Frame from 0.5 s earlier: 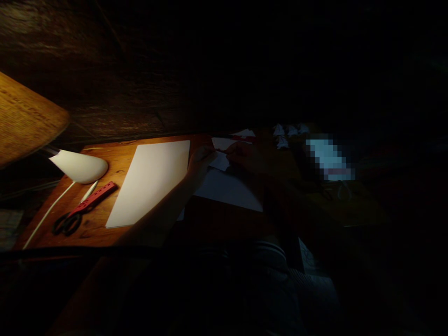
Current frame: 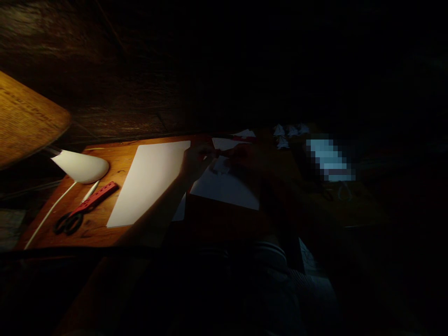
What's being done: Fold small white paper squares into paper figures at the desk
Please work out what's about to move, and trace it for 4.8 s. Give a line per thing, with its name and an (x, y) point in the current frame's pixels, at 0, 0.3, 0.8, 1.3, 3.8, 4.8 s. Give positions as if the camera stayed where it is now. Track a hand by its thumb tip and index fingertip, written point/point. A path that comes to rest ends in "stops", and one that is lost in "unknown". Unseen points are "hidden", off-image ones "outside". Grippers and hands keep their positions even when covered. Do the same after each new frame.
left hand: (215, 156)/(214, 154) (222, 170)/(226, 171) (224, 173)/(223, 175) (222, 174)/(223, 177) (219, 174)/(221, 175) (220, 174)/(223, 173)
right hand: (227, 163)/(228, 159) (229, 165)/(227, 164) (229, 170)/(229, 171) (226, 177)/(227, 173) (227, 171)/(230, 170) (228, 171)/(229, 169)

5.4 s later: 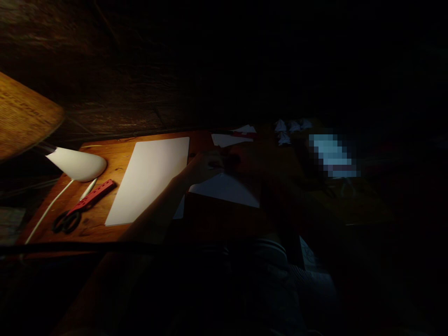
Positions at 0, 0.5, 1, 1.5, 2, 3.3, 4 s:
right hand: (227, 167)/(226, 164) (226, 166)/(220, 158) (229, 167)/(220, 157) (228, 167)/(219, 160) stops

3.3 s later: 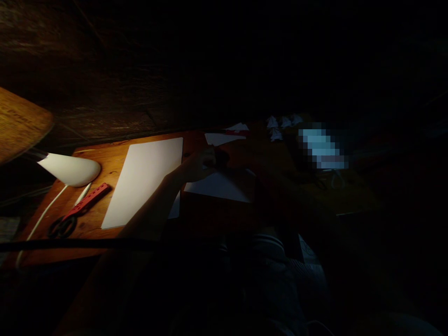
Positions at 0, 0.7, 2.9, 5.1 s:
left hand: (215, 169)/(211, 168) (214, 168)/(212, 168) (216, 170)/(217, 170) (218, 167)/(218, 162)
right hand: (222, 165)/(213, 157) (223, 166)/(212, 158) (226, 163)/(219, 157) (253, 141)/(262, 134)

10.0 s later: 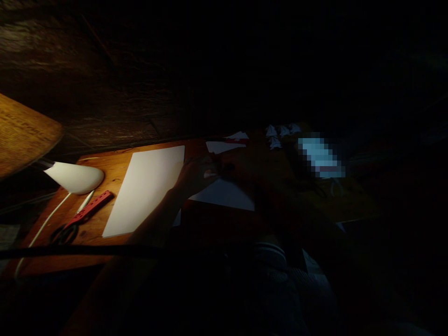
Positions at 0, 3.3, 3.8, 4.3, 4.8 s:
right hand: (219, 174)/(222, 173) (225, 170)/(221, 171) (227, 169)/(220, 171) (228, 169)/(221, 172) (235, 168)/(225, 175)

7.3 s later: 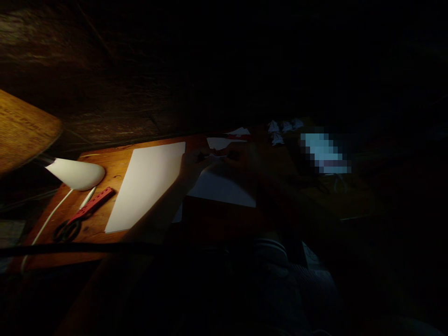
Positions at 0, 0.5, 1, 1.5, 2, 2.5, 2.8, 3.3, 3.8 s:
left hand: (217, 158)/(212, 157) (218, 161)/(211, 161) (216, 158)/(211, 158) (211, 156)/(209, 156) (215, 163)/(211, 165) (212, 160)/(210, 162) (209, 152)/(210, 156) (216, 156)/(214, 159) (218, 161)/(212, 150)

